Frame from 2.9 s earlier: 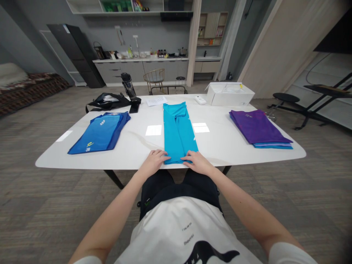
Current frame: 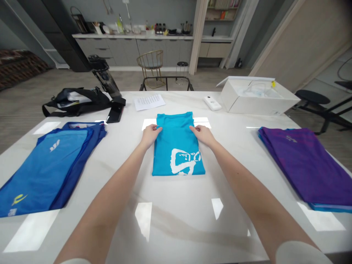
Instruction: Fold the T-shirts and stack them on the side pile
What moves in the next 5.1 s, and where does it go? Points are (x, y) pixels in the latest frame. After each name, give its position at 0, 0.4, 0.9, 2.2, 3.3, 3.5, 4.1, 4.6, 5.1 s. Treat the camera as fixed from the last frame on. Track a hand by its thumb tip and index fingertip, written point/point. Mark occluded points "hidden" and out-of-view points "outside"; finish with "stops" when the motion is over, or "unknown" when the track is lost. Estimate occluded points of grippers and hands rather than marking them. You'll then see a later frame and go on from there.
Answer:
turquoise T-shirt with white print: (177, 144) (177, 144) (177, 141) (176, 136) (176, 136) (176, 136) (176, 136) (177, 142) (182, 189)
left hand: (162, 129)/(160, 129) (163, 133)/(159, 132) (162, 125)/(159, 123) (175, 123)/(172, 117) (178, 146)/(178, 137) (177, 149)/(174, 138) (167, 165)/(168, 152) (155, 166)/(160, 165) (162, 227)/(163, 223)
right hand: (191, 128)/(194, 132) (190, 132)/(197, 132) (190, 124)/(196, 125) (177, 122)/(181, 116) (180, 144)/(180, 135) (184, 145)/(187, 135) (192, 159)/(191, 148) (204, 165)/(200, 164) (218, 221)/(216, 221)

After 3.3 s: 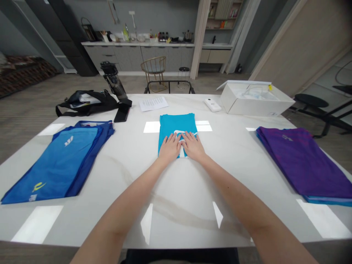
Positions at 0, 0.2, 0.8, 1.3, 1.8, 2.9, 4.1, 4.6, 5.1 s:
turquoise T-shirt with white print: (178, 133) (178, 133) (178, 133) (180, 139) (185, 179) (188, 173) outside (328, 163) (321, 165)
left hand: (180, 143)/(180, 135) (180, 146)/(177, 136) (171, 160)/(171, 149) (160, 161)/(164, 160) (166, 213)/(167, 210) (174, 144)/(172, 141) outside (281, 135)/(277, 137) (267, 143)/(266, 139)
right hand: (182, 142)/(182, 134) (186, 143)/(188, 134) (193, 155)/(193, 145) (204, 160)/(201, 160) (218, 209)/(216, 210) unknown

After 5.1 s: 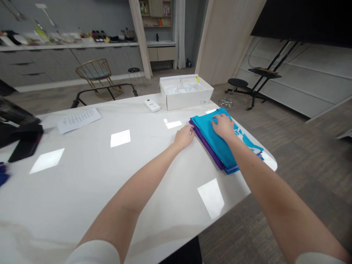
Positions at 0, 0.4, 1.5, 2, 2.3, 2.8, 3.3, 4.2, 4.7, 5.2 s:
turquoise T-shirt with white print: (223, 141) (204, 144) stops
blue gradient printed sleeveless shirt: outside outside outside outside (76, 168) (90, 175) (106, 174) (106, 184) (101, 188) (101, 183)
left hand: (192, 132)/(193, 129) (145, 152)/(149, 152) outside (13, 217)/(13, 205) (59, 187)/(64, 179) (77, 193)/(84, 190) (76, 184)/(83, 172) (80, 186)/(87, 185) (89, 200)/(96, 188) (36, 182)/(40, 187)
right hand: (211, 122)/(212, 119) (154, 147)/(153, 146) outside (47, 192)/(46, 190) (125, 154)/(127, 151) (110, 186)/(116, 180) (116, 183)/(117, 180) (117, 174)/(121, 170) (103, 182)/(117, 175) (144, 166)/(150, 163)

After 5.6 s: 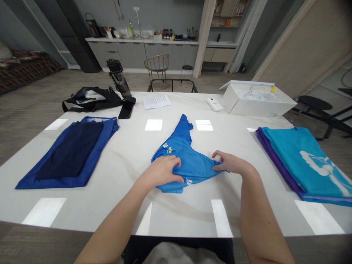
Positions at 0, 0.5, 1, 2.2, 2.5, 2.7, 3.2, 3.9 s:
blue gradient printed sleeveless shirt: (181, 156) (179, 147) (176, 145) (183, 150) (178, 150) (179, 155) (170, 148) (178, 157)
left hand: (182, 179)/(177, 168) (164, 144)/(165, 147) (172, 169)/(173, 163) (149, 138)/(151, 135) (169, 157)/(167, 136) (174, 159)/(177, 155) (151, 144)/(148, 131) (170, 141)/(168, 144)
right hand: (213, 169)/(212, 161) (208, 142)/(205, 138) (194, 150)/(190, 143) (225, 134)/(227, 137) (196, 152)/(194, 150) (191, 160)/(186, 155) (191, 155)/(191, 143) (188, 158)/(191, 162)

